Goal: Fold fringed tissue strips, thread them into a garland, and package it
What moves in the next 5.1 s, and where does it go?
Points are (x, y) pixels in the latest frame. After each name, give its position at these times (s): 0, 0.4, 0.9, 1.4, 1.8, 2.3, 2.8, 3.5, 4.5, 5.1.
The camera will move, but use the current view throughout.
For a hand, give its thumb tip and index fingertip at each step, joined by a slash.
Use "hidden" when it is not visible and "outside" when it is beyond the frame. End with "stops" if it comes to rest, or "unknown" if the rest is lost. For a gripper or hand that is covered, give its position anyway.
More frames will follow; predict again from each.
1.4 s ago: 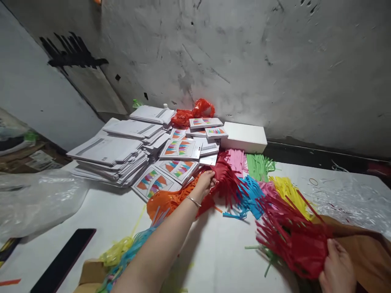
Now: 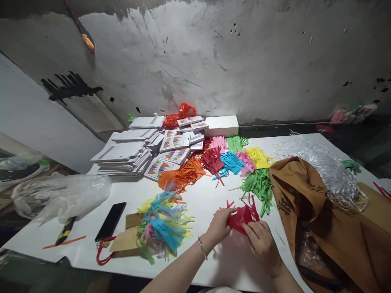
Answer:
red fringed tissue strip: (241, 218) (246, 211) (238, 231) (245, 227) (243, 223) (261, 206) (230, 226) stops
left hand: (229, 228)/(237, 213) (215, 207)/(221, 204) (230, 265)/(231, 230) (239, 208)/(245, 217) (239, 224)/(246, 242) (249, 222)/(247, 221) (223, 241)/(227, 229) (228, 244)/(230, 237) (221, 224)/(223, 228) (220, 222)/(222, 225)
right hand: (251, 232)/(241, 225) (270, 218)/(261, 212) (248, 244)/(240, 240) (261, 238)/(251, 231) (260, 225)/(252, 219) (288, 215)/(280, 207) (247, 239)/(241, 232) (241, 227)/(243, 215) (239, 223)/(237, 226) (246, 241)/(243, 236)

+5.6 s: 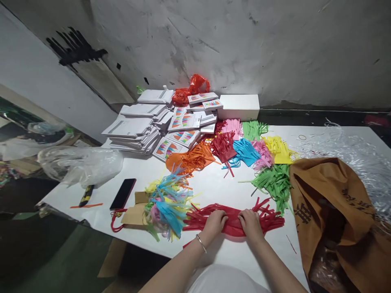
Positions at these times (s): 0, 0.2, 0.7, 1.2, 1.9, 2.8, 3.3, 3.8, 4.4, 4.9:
left hand: (225, 217)/(227, 219) (224, 218)/(229, 219) (227, 210)/(226, 211) (226, 212)/(226, 213) (229, 227)/(235, 221) (230, 225)/(232, 218) (224, 212)/(224, 214) (226, 207)/(224, 209) (227, 215)/(227, 218) (226, 211)/(226, 212)
right hand: (240, 212)/(239, 217) (243, 214)/(241, 218) (244, 211)/(243, 211) (246, 212)/(245, 208) (248, 225)/(245, 220) (241, 222)/(238, 221) (245, 216)/(244, 220) (240, 216)/(236, 215) (241, 217)/(237, 218) (245, 213)/(243, 214)

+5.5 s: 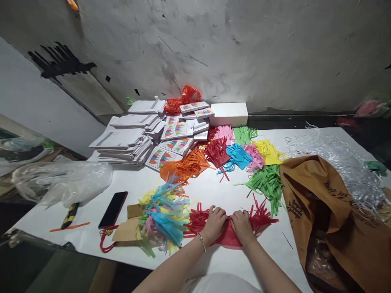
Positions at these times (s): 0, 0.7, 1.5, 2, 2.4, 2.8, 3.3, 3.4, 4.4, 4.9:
red fringed tissue strip: (229, 221) (231, 221) (231, 220) (294, 207) (318, 248) outside outside outside outside (330, 290)
red fringed tissue strip: hidden hidden hidden (235, 226) (236, 223) (232, 186) stops
left hand: (225, 219)/(228, 221) (222, 215)/(223, 218) (229, 223)/(232, 223) (230, 236)/(235, 225) (240, 235)/(246, 231) outside outside/(326, 291) outside/(327, 292) (321, 251)/(315, 247) (332, 273)/(317, 275)
right hand: (230, 219)/(230, 221) (241, 216)/(240, 218) (234, 216)/(233, 220) (308, 205)/(300, 207) (336, 283)/(331, 278) outside outside/(323, 289) outside/(318, 290) outside (336, 284)/(325, 289)

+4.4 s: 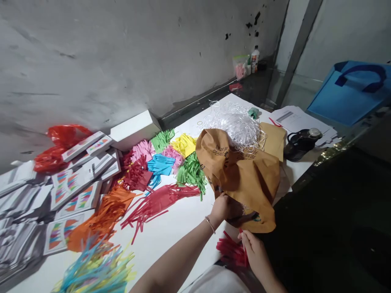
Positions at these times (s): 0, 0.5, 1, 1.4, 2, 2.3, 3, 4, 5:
red fringed tissue strip: (234, 248) (218, 243) (197, 250) (187, 277) (188, 276) (188, 271) (180, 264) (100, 281) (101, 272)
red fringed tissue strip: (160, 201) (160, 201) (160, 201) (160, 201) (160, 201) (160, 201) (160, 201) (159, 206) (159, 221)
left hand: (235, 203)/(233, 203) (203, 234)/(204, 240) (161, 272)/(167, 276) outside outside (149, 291)/outside outside outside/(41, 286) (149, 229)/(154, 228)
right hand: (243, 232)/(239, 240) (209, 239)/(209, 248) (173, 275)/(175, 288) outside outside (154, 291)/outside outside (169, 210)/(160, 207) (164, 214)/(166, 214)

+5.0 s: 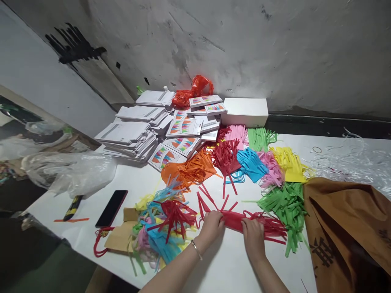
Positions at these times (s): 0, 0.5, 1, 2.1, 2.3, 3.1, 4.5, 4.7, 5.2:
red fringed tissue strip: (233, 221) (233, 218) (230, 218) (236, 256) (236, 260) (238, 258) (237, 257) (236, 256) (231, 254)
left hand: (222, 219)/(224, 222) (224, 214)/(222, 218) (221, 210)/(221, 205) (230, 258)/(231, 260) (228, 266)/(229, 260) (226, 253)/(228, 255) (225, 251)/(226, 255) (224, 247)/(226, 249) (228, 254)/(230, 257)
right hand: (244, 222)/(242, 221) (242, 211)/(243, 209) (238, 224)/(232, 223) (245, 266)/(238, 255) (247, 271)/(241, 260) (249, 260)/(247, 261) (249, 253)/(246, 256) (248, 253)/(243, 252) (235, 253)/(233, 256)

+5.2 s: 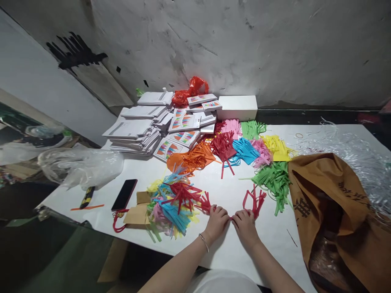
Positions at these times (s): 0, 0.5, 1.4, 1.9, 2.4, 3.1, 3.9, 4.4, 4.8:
red fringed tissue strip: (231, 216) (235, 217) (235, 217) (249, 238) (278, 262) (325, 292) outside outside outside
left hand: (229, 218)/(230, 221) (226, 214)/(227, 217) (233, 221)/(232, 225) (251, 239)/(246, 244) (290, 264)/(282, 261) (341, 280)/(324, 279) outside/(345, 286) outside outside

